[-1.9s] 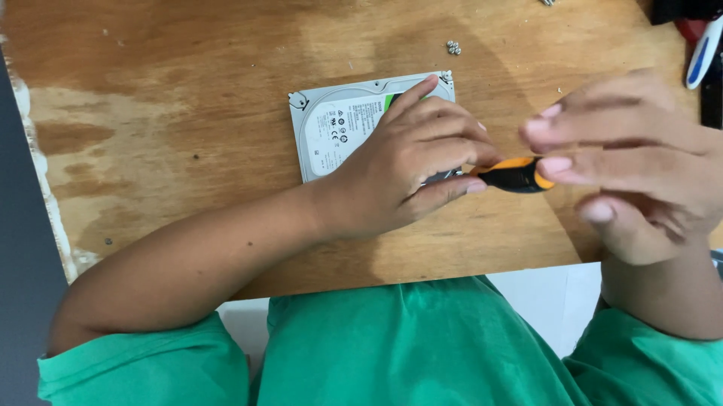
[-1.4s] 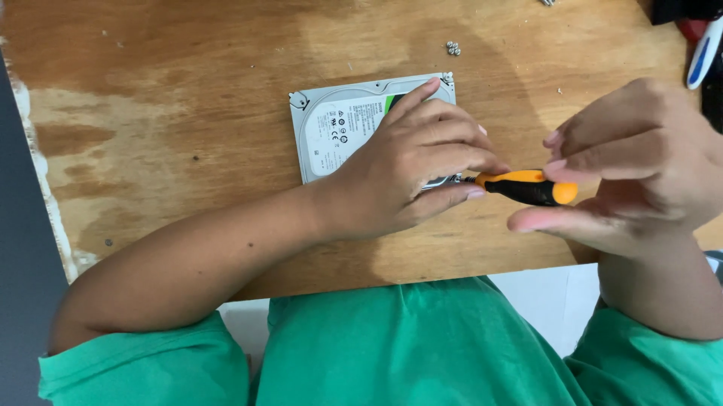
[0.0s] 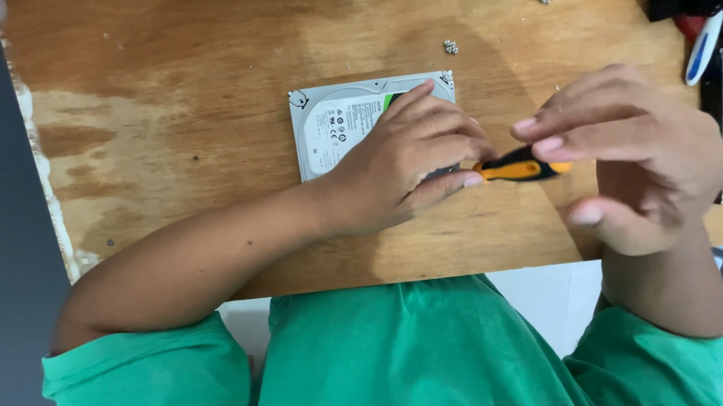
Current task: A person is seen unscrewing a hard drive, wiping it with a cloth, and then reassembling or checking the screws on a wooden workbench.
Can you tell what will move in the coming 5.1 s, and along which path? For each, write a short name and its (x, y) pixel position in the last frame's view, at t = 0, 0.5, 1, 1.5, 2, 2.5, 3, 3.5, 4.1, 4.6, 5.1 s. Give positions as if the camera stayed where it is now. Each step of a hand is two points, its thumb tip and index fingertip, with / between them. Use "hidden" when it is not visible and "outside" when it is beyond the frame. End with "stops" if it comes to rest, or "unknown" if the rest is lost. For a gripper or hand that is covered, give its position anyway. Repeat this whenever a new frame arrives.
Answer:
orange and black screwdriver: (515, 167) (516, 170) (505, 169) (511, 180) (505, 175) (511, 168) (612, 78) (497, 64) (518, 62) (535, 83) (459, 189)
silver hard drive with green label: (375, 134) (374, 135) (375, 135) (374, 135) (374, 135) (374, 135) (372, 139) (370, 142) (370, 136) (369, 139) (356, 152)
left hand: (478, 178)/(492, 157) (483, 198)/(495, 162) (472, 182)/(484, 168) (480, 194)/(498, 168) (474, 186)/(497, 161) (471, 176)/(502, 157) (425, 222)/(464, 107) (403, 202)/(424, 109) (429, 186)/(452, 152) (430, 180)/(440, 165) (362, 127)/(387, 95)
right hand: (557, 209)/(549, 156) (507, 186)/(564, 145) (542, 175)/(533, 154) (501, 206)/(557, 147) (516, 190)/(524, 152) (492, 182)/(535, 134) (654, 69)/(649, 16) (463, 60)/(469, 51) (486, 57)/(484, 56) (494, 74)/(491, 79) (414, 191)/(408, 186)

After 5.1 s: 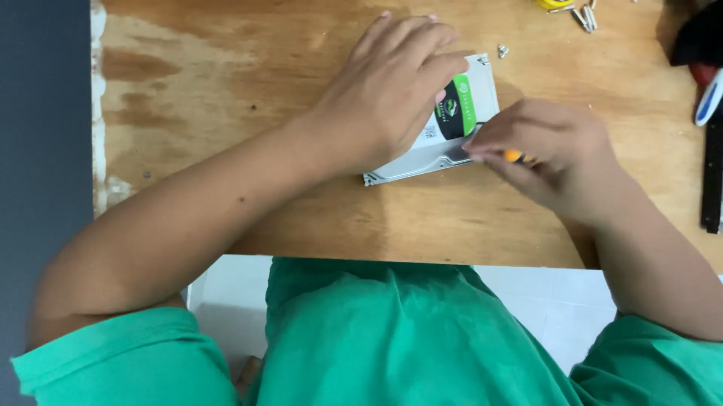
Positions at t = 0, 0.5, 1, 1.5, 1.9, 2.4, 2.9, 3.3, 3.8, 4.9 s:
orange and black screwdriver: (521, 158) (482, 172) (478, 178) (474, 184) (468, 188) (479, 179) (477, 182) (483, 181) (487, 177) (486, 172)
left hand: (435, 94)/(464, 68) (420, 101)/(438, 63) (424, 123)/(438, 80) (422, 128)/(439, 85) (422, 128)/(439, 84) (421, 128)/(438, 84) (423, 158)/(428, 139) (427, 158)/(428, 156) (431, 165)/(428, 160) (432, 168)/(433, 163)
right hand: (476, 158)/(471, 152) (456, 171)/(445, 172) (443, 172)/(436, 169) (454, 176)/(442, 166) (447, 172)/(440, 166) (457, 171)/(445, 164) (452, 169)/(448, 163) (451, 168)/(445, 160) (453, 167)/(455, 164) (452, 162)/(452, 155)

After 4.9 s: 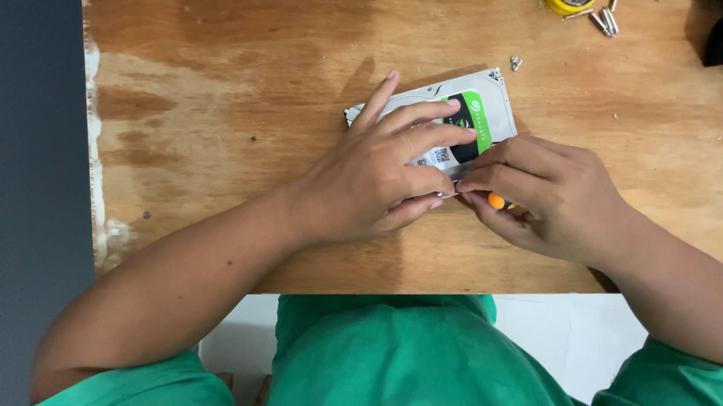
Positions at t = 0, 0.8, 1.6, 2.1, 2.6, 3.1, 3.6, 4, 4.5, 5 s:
orange and black screwdriver: (504, 203) (505, 203) (498, 207) (501, 221) (505, 216) (518, 202) (618, 173) (564, 183) (529, 185) (524, 187)
left hand: (443, 200)/(444, 195) (442, 200)/(448, 178) (453, 186)/(437, 187) (454, 187)/(434, 187) (453, 187)/(437, 187) (451, 190)/(436, 190) (452, 195)/(440, 190) stops
right hand: (465, 192)/(464, 186) (463, 194)/(464, 187) (462, 193)/(460, 184) (471, 202)/(461, 193) (466, 199)/(461, 194) (503, 189)/(476, 181) (600, 189)/(704, 101) (549, 202)/(643, 147) (522, 208)/(581, 155) (516, 213)/(573, 161)

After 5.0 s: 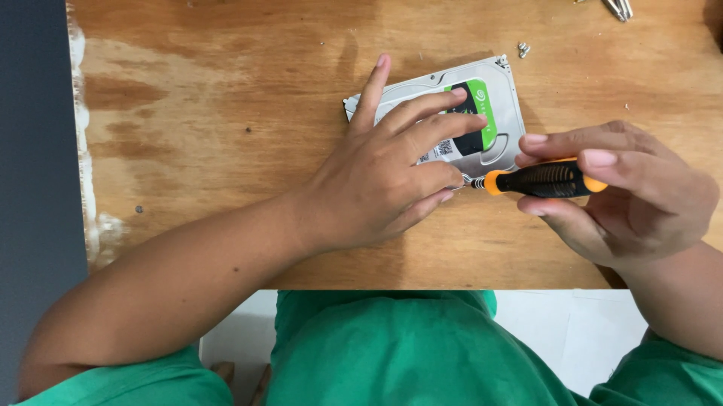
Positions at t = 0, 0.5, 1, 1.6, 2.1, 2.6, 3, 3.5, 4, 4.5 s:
orange and black screwdriver: (533, 180) (533, 181) (532, 182) (524, 190) (525, 196) (519, 195) (521, 183) (523, 182) (519, 191) (519, 183)
left hand: (455, 189)/(449, 183) (455, 189)/(453, 183) (456, 189)/(453, 183) (455, 189)/(453, 185) (453, 191)/(453, 186) (480, 197)/(478, 173) (495, 194)/(490, 173) (491, 193)/(492, 170) (490, 199)/(502, 171) (485, 187)/(501, 163)
right hand: (524, 208)/(588, 153) (524, 208)/(585, 155) (524, 208)/(582, 160) (538, 212)/(578, 172) (555, 235)/(575, 181) (532, 218)/(577, 181) (568, 196)/(576, 163) (564, 208)/(571, 172) (539, 220)/(569, 185) (536, 211)/(572, 179)

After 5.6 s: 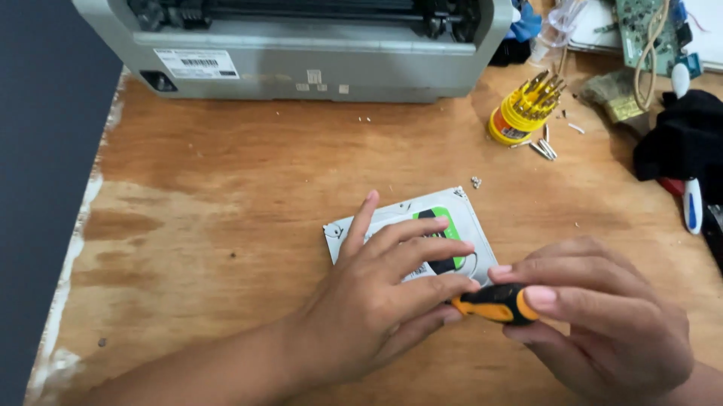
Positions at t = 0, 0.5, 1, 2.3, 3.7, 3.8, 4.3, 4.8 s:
orange and black screwdriver: (491, 303) (492, 307) (485, 304) (492, 298) (493, 318) (493, 316) (490, 313) (495, 301)
left hand: (460, 313)/(472, 290) (455, 315)/(475, 291) (457, 313)/(475, 287) (458, 317)/(471, 286) (465, 328)/(472, 297) (463, 323)/(472, 295) (464, 325)/(465, 297) (459, 321)/(476, 292)
right hand: (513, 334)/(535, 294) (525, 334)/(533, 297) (521, 326)/(516, 296) (508, 326)/(537, 283) (493, 345)/(530, 307) (504, 351)/(533, 302) (502, 336)/(529, 302) (500, 326)/(531, 287)

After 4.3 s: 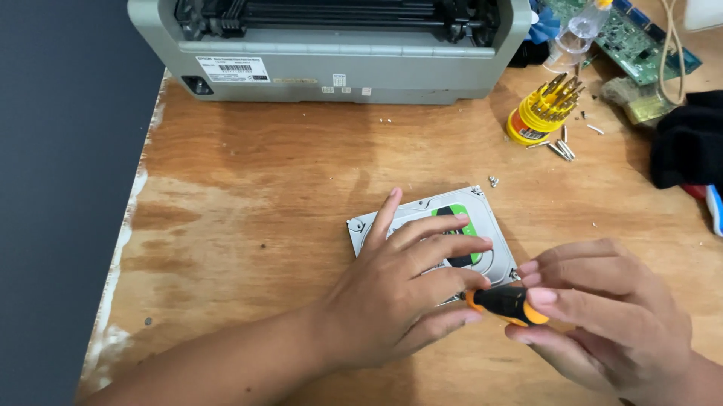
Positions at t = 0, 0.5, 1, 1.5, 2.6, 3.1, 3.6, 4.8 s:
orange and black screwdriver: (503, 303) (508, 292) (502, 287) (501, 290) (491, 299) (498, 283) (490, 293) (491, 284)
left hand: (478, 314)/(479, 288) (473, 309)/(490, 283) (472, 305)/(487, 279) (469, 301)/(492, 280) (475, 312)/(491, 283) (472, 301)/(486, 278) (473, 311)/(495, 276) (466, 302)/(478, 281)
right hand: (514, 326)/(540, 293) (512, 317)/(542, 278) (520, 308)/(531, 272) (522, 312)/(522, 274) (518, 316)/(514, 290) (515, 307)/(511, 258) (493, 313)/(513, 272) (492, 301)/(500, 257)

